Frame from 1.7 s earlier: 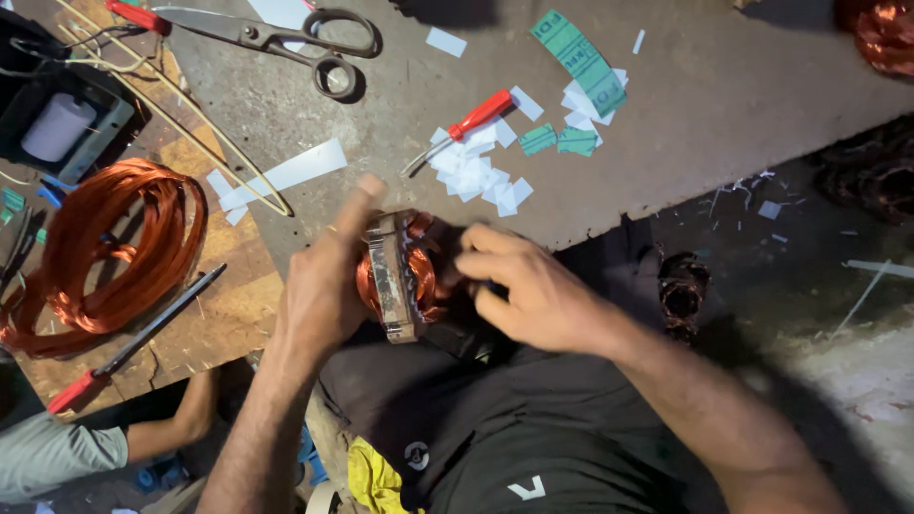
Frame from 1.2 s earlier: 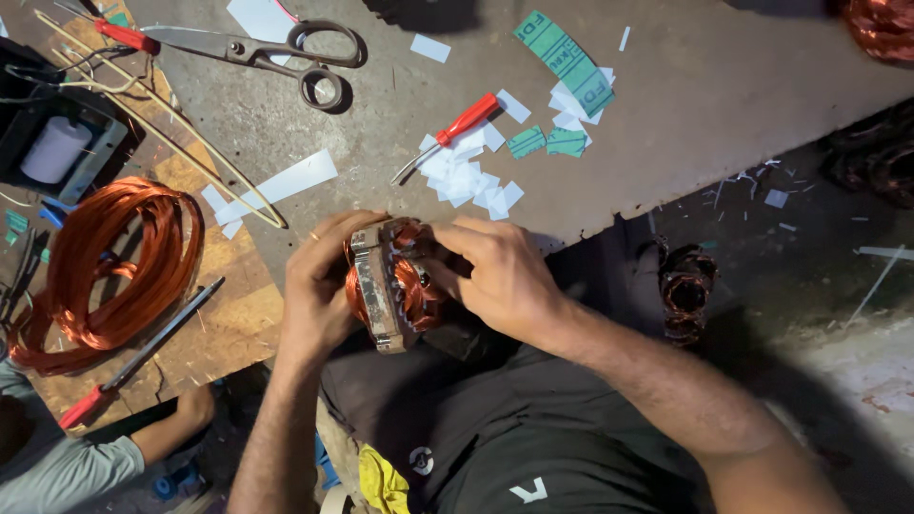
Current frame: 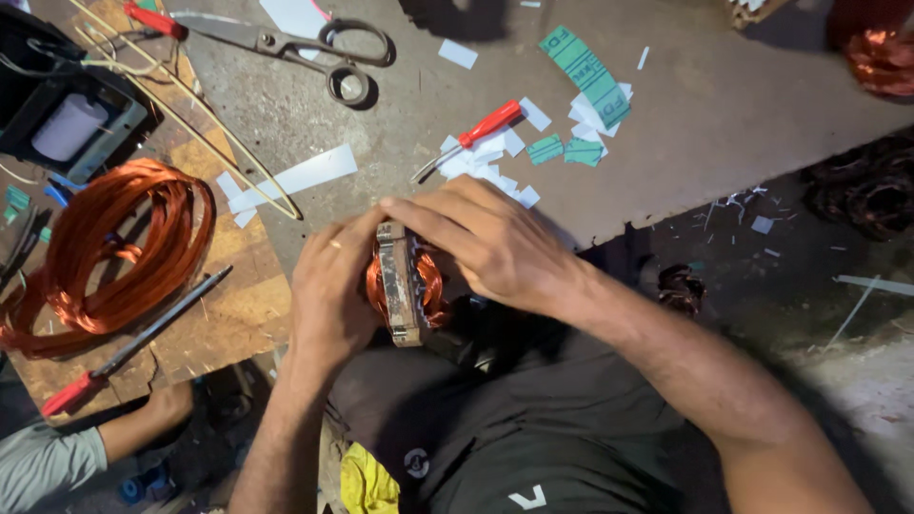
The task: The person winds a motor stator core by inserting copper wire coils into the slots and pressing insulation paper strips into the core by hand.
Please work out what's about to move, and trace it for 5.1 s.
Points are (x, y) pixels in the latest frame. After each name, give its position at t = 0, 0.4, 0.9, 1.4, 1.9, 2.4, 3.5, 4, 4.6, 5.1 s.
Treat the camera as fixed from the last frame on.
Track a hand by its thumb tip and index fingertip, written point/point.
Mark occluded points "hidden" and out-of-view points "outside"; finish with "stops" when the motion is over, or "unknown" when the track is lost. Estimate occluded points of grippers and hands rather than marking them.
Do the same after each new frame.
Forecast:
left hand: (372, 276)/(378, 208) (371, 267)/(391, 275) (392, 259)/(408, 269) (395, 263)/(409, 264) (394, 279)/(399, 269) (390, 285)/(383, 251) (400, 303)/(394, 266) (388, 287)/(389, 267) (377, 274)/(373, 273) (394, 261)/(384, 235)
right hand: (448, 241)/(398, 200) (451, 273)/(452, 214) (464, 292)/(458, 285) (470, 293)/(461, 266) (460, 264)/(440, 252) (467, 268)/(460, 259) (458, 264)/(450, 251) (451, 270)/(451, 252) (452, 275)/(447, 237) (461, 271)/(451, 243)

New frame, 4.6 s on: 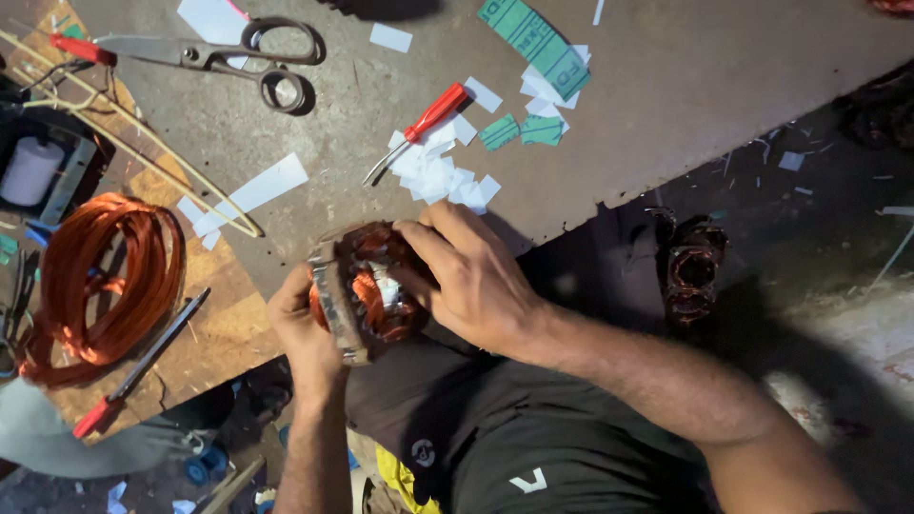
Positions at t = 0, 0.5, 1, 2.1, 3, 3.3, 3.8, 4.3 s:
small folded white insulation strip: hidden hidden hidden hidden hidden hidden (479, 317) (464, 398)
small white insulation paper piece: (487, 188) (487, 188) (487, 188) (487, 188) (487, 188) (502, 138) (504, 149) (504, 149)
left hand: (349, 277)/(345, 276) (360, 264)/(345, 238) (355, 263)/(351, 223) (348, 261)/(342, 247) (380, 265)/(349, 210) (369, 259)/(322, 200) (399, 381)/(385, 382) (459, 411)/(451, 387)
right hand: (417, 277)/(404, 238) (429, 268)/(414, 240) (412, 281)/(404, 238) (422, 271)/(414, 250) (474, 228)/(464, 209) (509, 196)/(490, 151) (500, 318)/(497, 305) (483, 401)/(475, 384)

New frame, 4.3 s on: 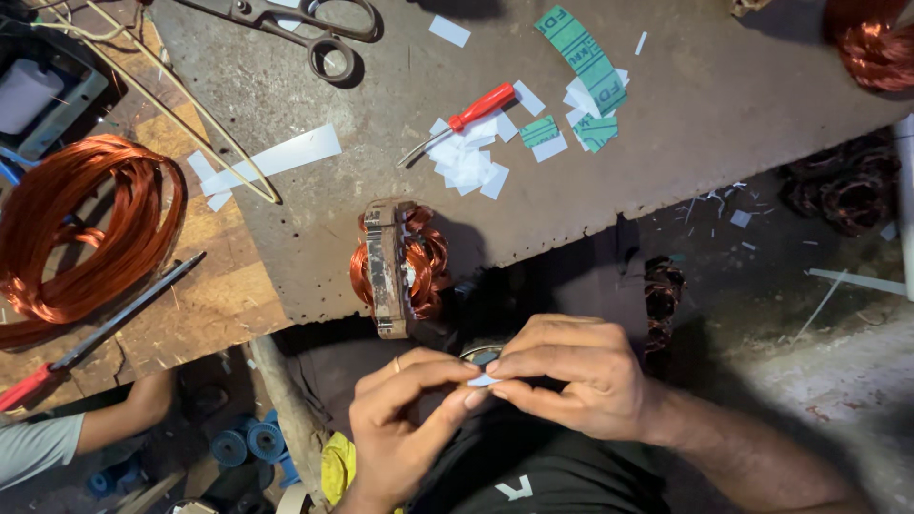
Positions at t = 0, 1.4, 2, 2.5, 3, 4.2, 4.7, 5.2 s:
small folded white insulation strip: (483, 380) hidden hidden hidden hidden hidden (447, 246) (433, 234)
left hand: (475, 393)/(471, 369) (384, 263)/(376, 245) (376, 284)/(374, 247) (372, 258)/(368, 241) (408, 253)/(387, 193) (406, 246)/(390, 194) stops
right hand: (501, 385)/(497, 366) (454, 265)/(442, 247) (448, 255)/(441, 237) (439, 267)/(444, 254) (461, 270)/(446, 234) unknown

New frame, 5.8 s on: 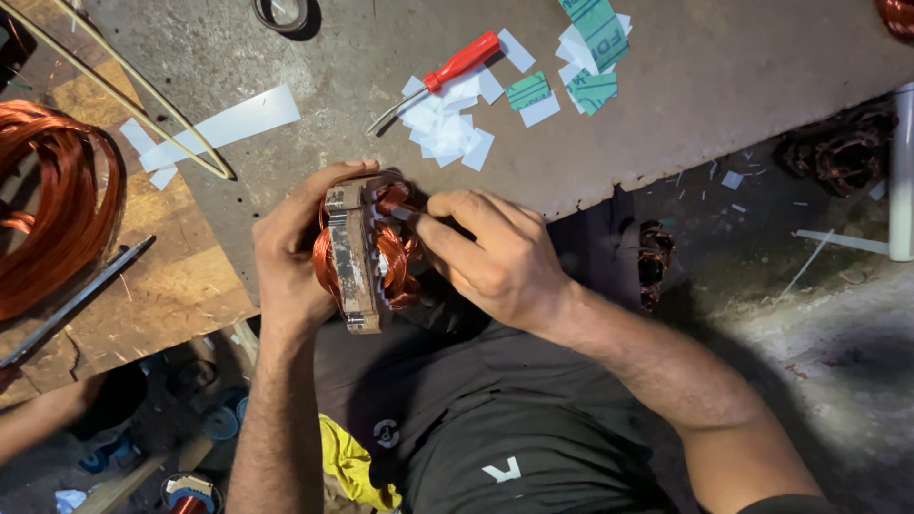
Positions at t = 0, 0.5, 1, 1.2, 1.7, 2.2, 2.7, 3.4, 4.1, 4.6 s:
stator core with copper windings: (361, 251) (363, 249) (362, 249) (362, 246) (368, 251) (359, 254) (362, 254) (354, 265) (381, 253) (374, 254)
left hand: (386, 226)/(358, 166) (382, 225)/(358, 165) (381, 225)/(357, 161) (379, 232)/(352, 158) (385, 233)/(357, 170) (378, 234)/(353, 173) (393, 250)/(350, 172) (327, 259)/(308, 224) (383, 237)/(376, 207) (359, 244)/(361, 205)
right hand: (441, 244)/(425, 222) (441, 236)/(429, 218) (439, 239)/(425, 217) (433, 225)/(425, 213) (431, 231)/(433, 215) (426, 229)/(430, 193) (424, 210)/(432, 180) (432, 326)/(427, 317) (382, 333)/(383, 307) (414, 304)/(388, 298)

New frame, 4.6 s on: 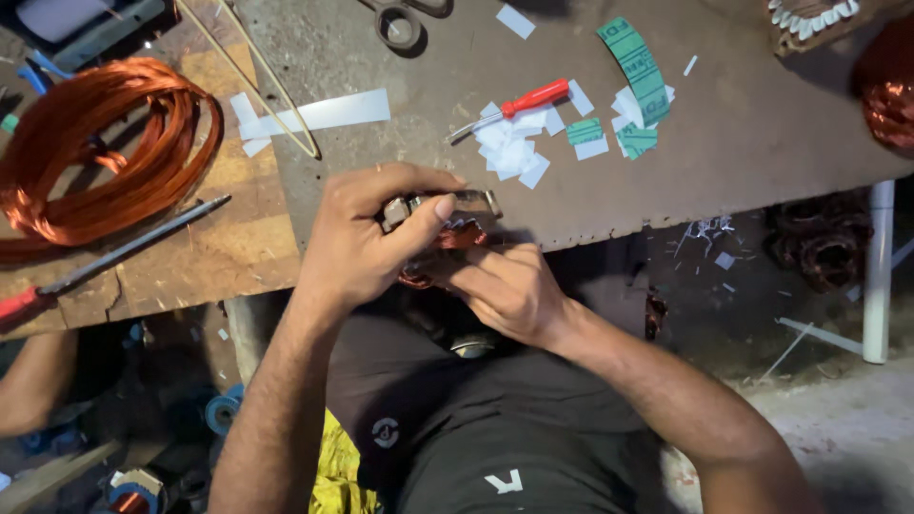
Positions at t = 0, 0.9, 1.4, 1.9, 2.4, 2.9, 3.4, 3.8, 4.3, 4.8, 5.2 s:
stator core with copper windings: (440, 226) (398, 253) (413, 205) (429, 194) (430, 190) (439, 184) (446, 186) (443, 217) (455, 223) (445, 223) (441, 217)
left hand: (446, 203)/(448, 176) (403, 280)/(334, 215) (408, 201)/(381, 139) (434, 191)/(415, 149) (436, 182)/(418, 150) (454, 172)/(425, 142) (478, 181)/(434, 121) (437, 297)/(403, 208) (451, 287)/(420, 259) (403, 292)/(371, 193) (369, 268)/(403, 129)
right hand: (452, 286)/(436, 272) (449, 319)/(446, 298) (448, 277)/(416, 260) (430, 279)/(427, 259) (422, 263)/(422, 242) (452, 267)/(437, 253) (453, 272)/(445, 246) (487, 277)/(485, 251) (474, 281)/(491, 271) (498, 284)/(503, 207) (501, 204)/(473, 125)

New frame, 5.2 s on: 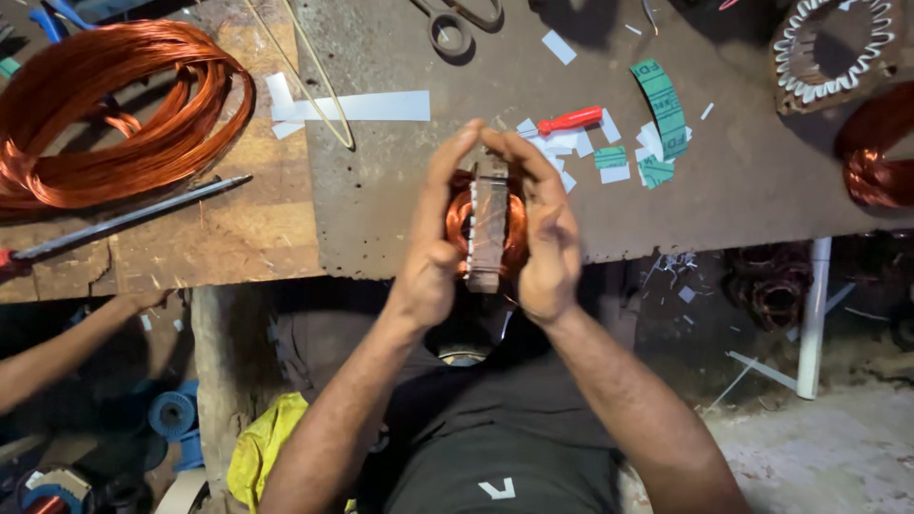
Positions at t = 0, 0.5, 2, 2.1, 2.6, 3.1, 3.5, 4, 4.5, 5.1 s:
stator core with copper windings: (487, 227) (483, 230) (477, 257) (478, 257) (476, 260) (504, 249) (896, 194) (883, 185) stops
unwound stator core with white slot liners: outside outside outside outside outside outside outside outside outside (422, 235)
left hand: (432, 266)/(456, 142) (451, 286)/(449, 263) (434, 228)/(458, 259) (444, 243)/(455, 264) (444, 229)/(457, 262) (409, 194)/(416, 227) (430, 202)/(420, 234) (434, 200)/(408, 239) outside (389, 226)/(390, 211)
right hand: (553, 221)/(519, 148) (511, 289)/(509, 270) (531, 267)/(521, 228) (529, 271)/(520, 232) (517, 279)/(520, 238) (533, 316)/(580, 237) outside outside (662, 181)/(668, 177) (642, 171)/(648, 168)

